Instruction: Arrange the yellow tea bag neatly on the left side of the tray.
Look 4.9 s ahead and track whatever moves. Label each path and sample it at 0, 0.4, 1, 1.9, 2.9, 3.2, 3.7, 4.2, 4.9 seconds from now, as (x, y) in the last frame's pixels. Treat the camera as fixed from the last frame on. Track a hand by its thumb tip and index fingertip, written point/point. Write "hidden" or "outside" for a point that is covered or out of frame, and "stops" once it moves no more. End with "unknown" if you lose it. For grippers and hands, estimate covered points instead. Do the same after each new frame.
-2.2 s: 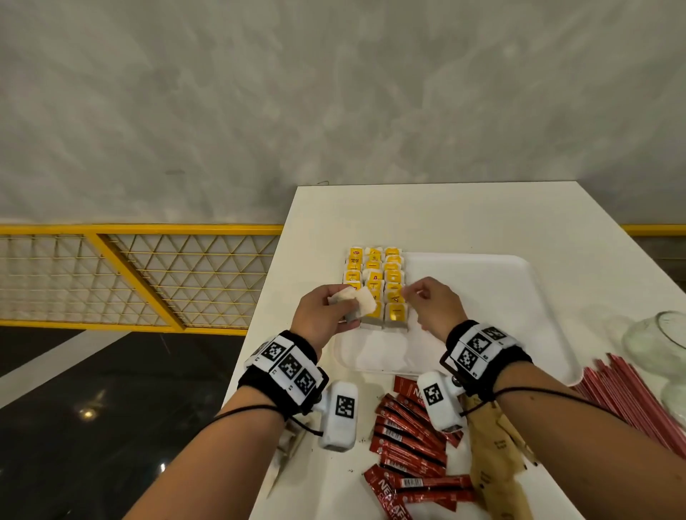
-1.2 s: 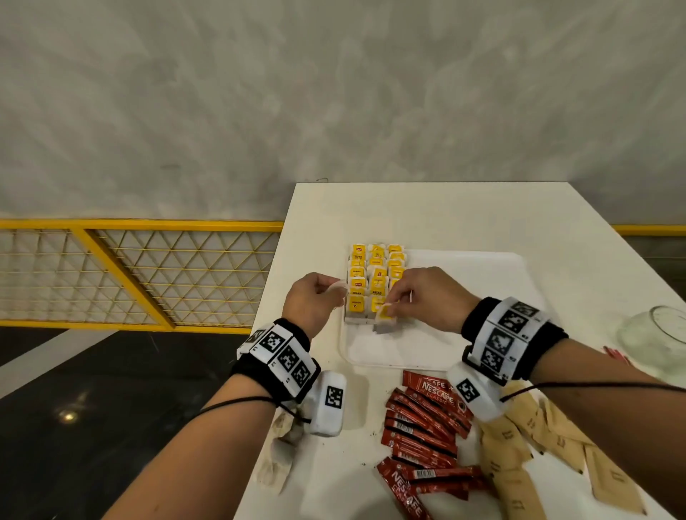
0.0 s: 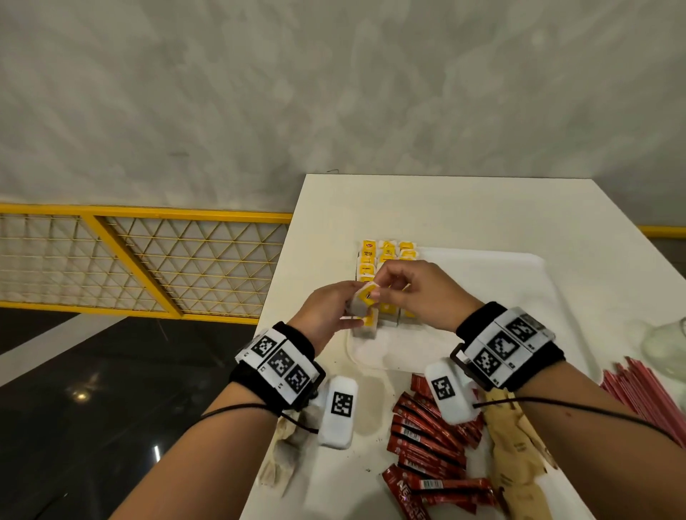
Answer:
yellow tea bag: (363, 298) (377, 278) (390, 326) hidden (389, 321) stops
yellow tea bag: hidden hidden hidden hidden (307, 374) (335, 333) (313, 365) (279, 415) (273, 388)
left hand: (361, 288)/(376, 290) (378, 289)/(382, 295) (359, 316)/(348, 323) (323, 331)/(320, 326) (303, 402)/(294, 377) (295, 328)/(301, 358) (318, 345)/(330, 348) (311, 449)/(292, 418) (304, 399)/(295, 393)
right hand: (372, 294)/(376, 294) (381, 272)/(382, 273) (391, 315)/(390, 315) (369, 312)/(368, 300) (303, 393)/(313, 372) (330, 348)/(338, 328) (316, 376)/(307, 362) (306, 413)/(316, 398) (317, 386)/(323, 384)

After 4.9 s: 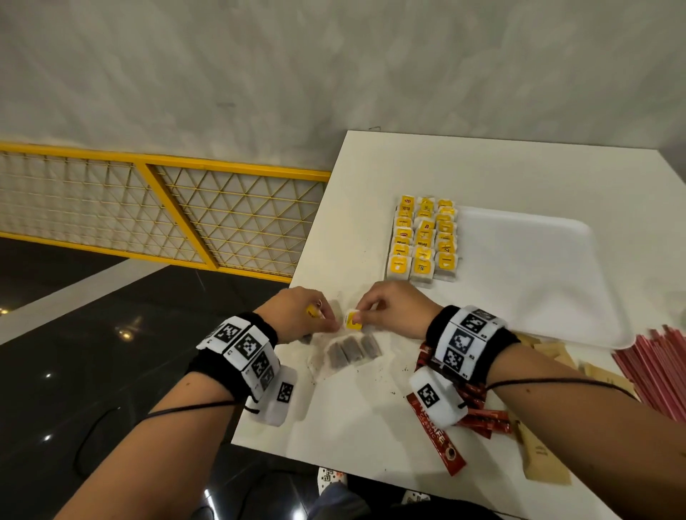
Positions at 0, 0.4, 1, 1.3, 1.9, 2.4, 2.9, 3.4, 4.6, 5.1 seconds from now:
yellow tea bag: (353, 319) (385, 271) (440, 291) (446, 279) hidden hidden (448, 268) stops
yellow tea bag: hidden hidden hidden hidden (410, 252) (423, 256) (441, 242) (404, 280) (401, 274) (401, 274)
yellow tea bag: hidden hidden hidden hidden hidden hidden hidden (372, 226) (416, 242) (436, 246)
yellow tea bag: (313, 313) (358, 277) (383, 254) (386, 251) (400, 248) (399, 249) (392, 252) (360, 225) (389, 240) (397, 232)
left hand: (340, 325)/(332, 320) (388, 276)/(375, 286) (392, 261)/(399, 252) (392, 254)/(403, 254) (422, 263)/(426, 252) (416, 257)/(425, 251) (398, 243)/(408, 243) (369, 227)/(377, 224) (389, 236)/(399, 239) (393, 224)/(400, 229)
right hand: (352, 316)/(357, 316) (391, 267)/(389, 269) (446, 283)/(451, 291) (452, 274)/(460, 276) (422, 247)/(429, 245) (429, 244)/(434, 242) (445, 239)/(444, 237) (407, 278)/(406, 275) (423, 236)/(428, 238) (437, 239)/(433, 229)

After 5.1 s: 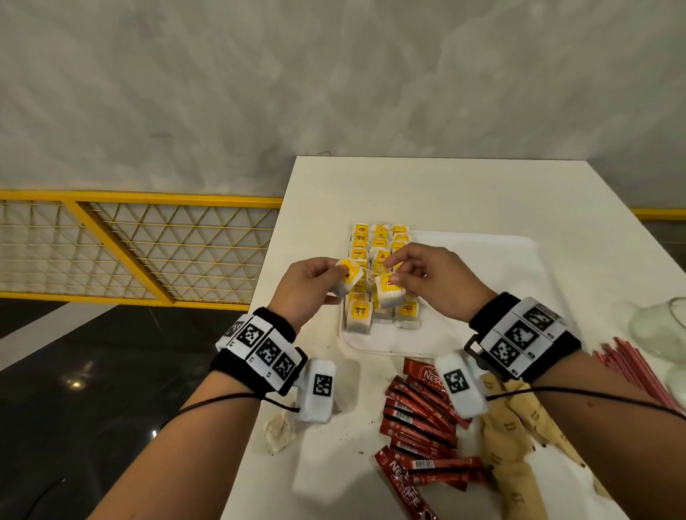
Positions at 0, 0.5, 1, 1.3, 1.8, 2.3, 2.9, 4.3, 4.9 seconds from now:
yellow tea bag: (390, 288) (395, 280) (423, 311) (421, 321) (415, 305) (403, 321) stops
yellow tea bag: (348, 276) (351, 275) (381, 316) (385, 319) (387, 310) (380, 316) stops
yellow tea bag: hidden hidden hidden hidden hidden hidden hidden (405, 320) (380, 318)
yellow tea bag: hidden hidden hidden hidden hidden hidden hidden (364, 318) (350, 306)
left hand: (344, 266)/(352, 272) (344, 263)/(350, 270) (370, 315)/(365, 321) (373, 320)/(368, 329) (378, 315)/(370, 314) (348, 310)/(340, 299) (296, 429)/(326, 390) (397, 323)/(393, 308) (381, 307)/(369, 311)
right hand: (392, 278)/(386, 267) (393, 272)/(391, 271) (416, 308)/(410, 305) (412, 319)/(413, 314) (408, 312)/(414, 310) (395, 306)/(407, 285) (323, 420)/(327, 389) (397, 312)/(381, 318) (380, 309)/(378, 307)

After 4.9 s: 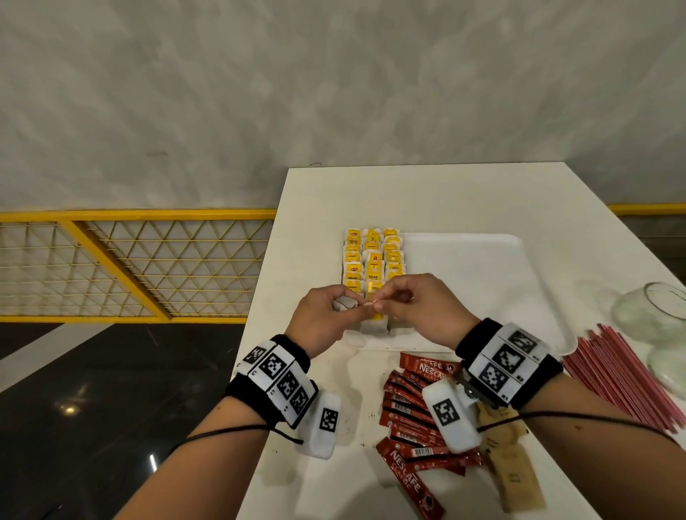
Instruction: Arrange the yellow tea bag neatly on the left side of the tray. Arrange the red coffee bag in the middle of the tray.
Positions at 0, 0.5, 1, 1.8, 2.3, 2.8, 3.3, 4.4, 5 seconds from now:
yellow tea bag: (374, 314) (358, 327) (354, 326) stops
yellow tea bag: (345, 303) (305, 292) (310, 303) (358, 294) (376, 285) (378, 330) (376, 322) stops
yellow tea bag: hidden (311, 318) (315, 328) (351, 309) (346, 303) (337, 304) (352, 294) (401, 327) (402, 325)
left hand: (374, 303)/(363, 308) (323, 290)/(321, 289) (323, 315)/(323, 298) (347, 292)/(368, 314) (334, 296)/(339, 292) (324, 298)/(329, 295) (348, 291)/(355, 290) (350, 327)/(335, 333) (364, 307)/(359, 298)
right hand: (373, 304)/(372, 303) (358, 313)/(359, 315) (354, 305)/(354, 304) (362, 293)/(367, 293) (379, 280)/(383, 283) (376, 324)/(381, 324) (358, 296)/(357, 287) (406, 337)/(417, 316) (433, 346)/(435, 324)

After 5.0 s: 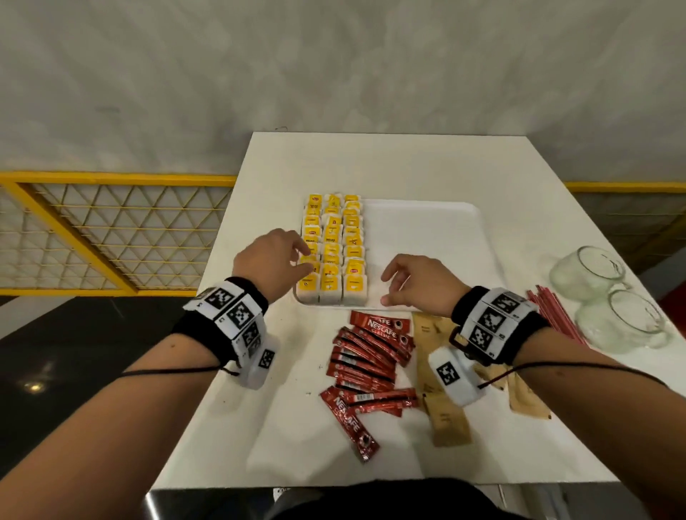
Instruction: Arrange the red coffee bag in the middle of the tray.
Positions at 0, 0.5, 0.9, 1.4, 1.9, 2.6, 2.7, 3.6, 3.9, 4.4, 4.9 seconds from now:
red Nescafe coffee stick: hidden (382, 329) (385, 335) (390, 322) (378, 281) (381, 250) (385, 240) (394, 208) (390, 208) (382, 208) (385, 202)
red Nescafe coffee stick: hidden hidden hidden hidden hidden (375, 244) (367, 237) (346, 200) (337, 211) (334, 217) (362, 221)
left hand: (315, 264)/(310, 256) (381, 343)/(387, 312) (384, 342)/(381, 315) (373, 324)/(374, 314) (382, 287)/(369, 284) (401, 258)/(386, 267) (396, 246)/(378, 256) (360, 202)/(349, 211) (340, 198)/(344, 207) (334, 201)/(353, 209) (366, 202)/(366, 220)
right hand: (381, 303)/(384, 283) (388, 351)/(391, 321) (388, 350)/(389, 336) (388, 334)/(390, 329) (388, 271)/(377, 270) (392, 242)/(394, 242) (400, 236)/(399, 238) (414, 208)/(413, 211) (403, 204)/(407, 209) (394, 202)/(404, 209) (374, 204)/(375, 214)

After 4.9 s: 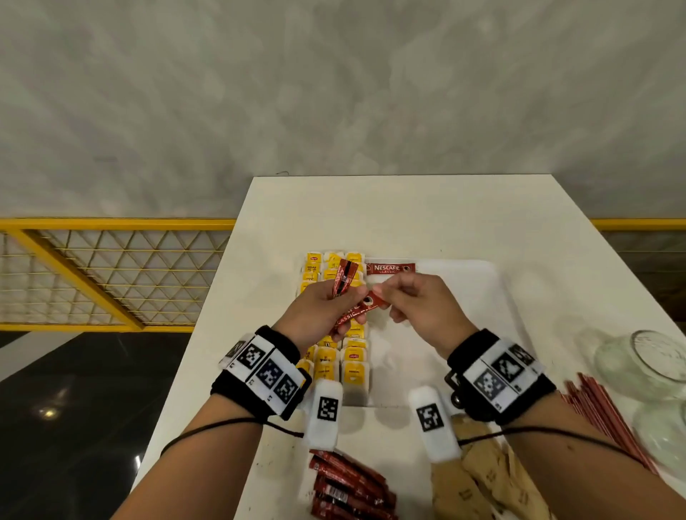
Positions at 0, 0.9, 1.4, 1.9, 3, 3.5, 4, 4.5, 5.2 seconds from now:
red Nescafe coffee stick: (360, 308) (382, 301) (400, 282) (390, 280) stops
red Nescafe coffee stick: (343, 280) (341, 279) (328, 272) (327, 281) (367, 297) (378, 301) (408, 308) (391, 290) (393, 294)
left hand: (366, 284)/(365, 305) (363, 287)/(362, 299) (325, 276)/(330, 282) (323, 282)/(331, 287) (360, 307)/(360, 286) (362, 306)/(360, 289) (327, 287)/(336, 281) (325, 289)/(335, 285) (315, 326)/(325, 321)
right hand: (376, 285)/(377, 297) (412, 297)/(402, 297) (422, 276)/(421, 279) (408, 273)/(427, 269) (403, 314)/(396, 290) (408, 293)/(404, 288) (431, 309)/(432, 307) (413, 293)/(430, 283) (403, 316)/(411, 307)

